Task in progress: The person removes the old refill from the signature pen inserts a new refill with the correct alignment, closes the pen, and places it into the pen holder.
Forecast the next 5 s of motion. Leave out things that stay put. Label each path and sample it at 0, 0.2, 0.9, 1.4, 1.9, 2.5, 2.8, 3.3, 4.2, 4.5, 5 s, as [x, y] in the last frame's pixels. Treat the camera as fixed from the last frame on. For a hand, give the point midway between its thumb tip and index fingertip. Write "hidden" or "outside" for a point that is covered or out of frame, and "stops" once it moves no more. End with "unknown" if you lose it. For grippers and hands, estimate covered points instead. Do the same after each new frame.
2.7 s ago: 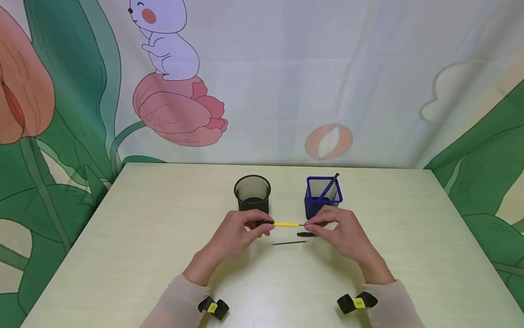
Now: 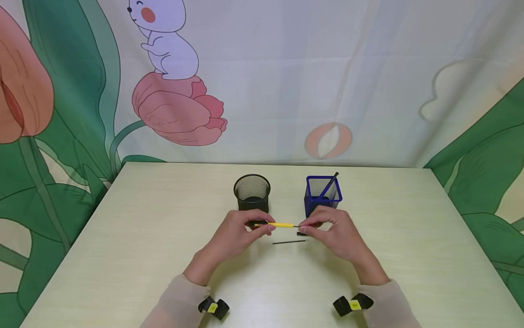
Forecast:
left hand: [268, 221] [268, 221] [271, 225] [272, 226] [276, 226] [280, 224] [280, 224] [278, 223] stops
right hand: [290, 222] [289, 223] [285, 225] [283, 226] [282, 227] [284, 226] [284, 226] [284, 224] [296, 220] [300, 221] [304, 225]

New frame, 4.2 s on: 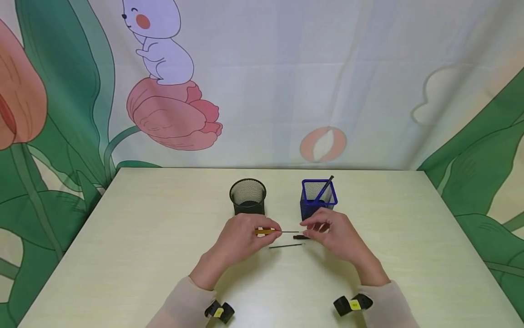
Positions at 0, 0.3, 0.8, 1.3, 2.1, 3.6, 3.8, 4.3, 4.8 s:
right hand: [292, 222] [296, 223] [300, 227] [300, 229] [300, 228] [303, 225] [302, 225] stops

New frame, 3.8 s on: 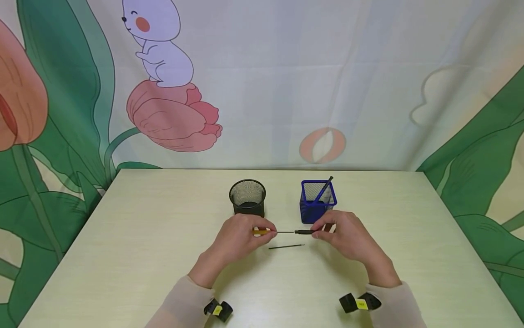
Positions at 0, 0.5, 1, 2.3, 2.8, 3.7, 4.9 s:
black pen grip section: [307, 231] [304, 233] [303, 233] [295, 235] stops
right hand: [301, 226] [299, 227] [298, 228] [291, 228] stops

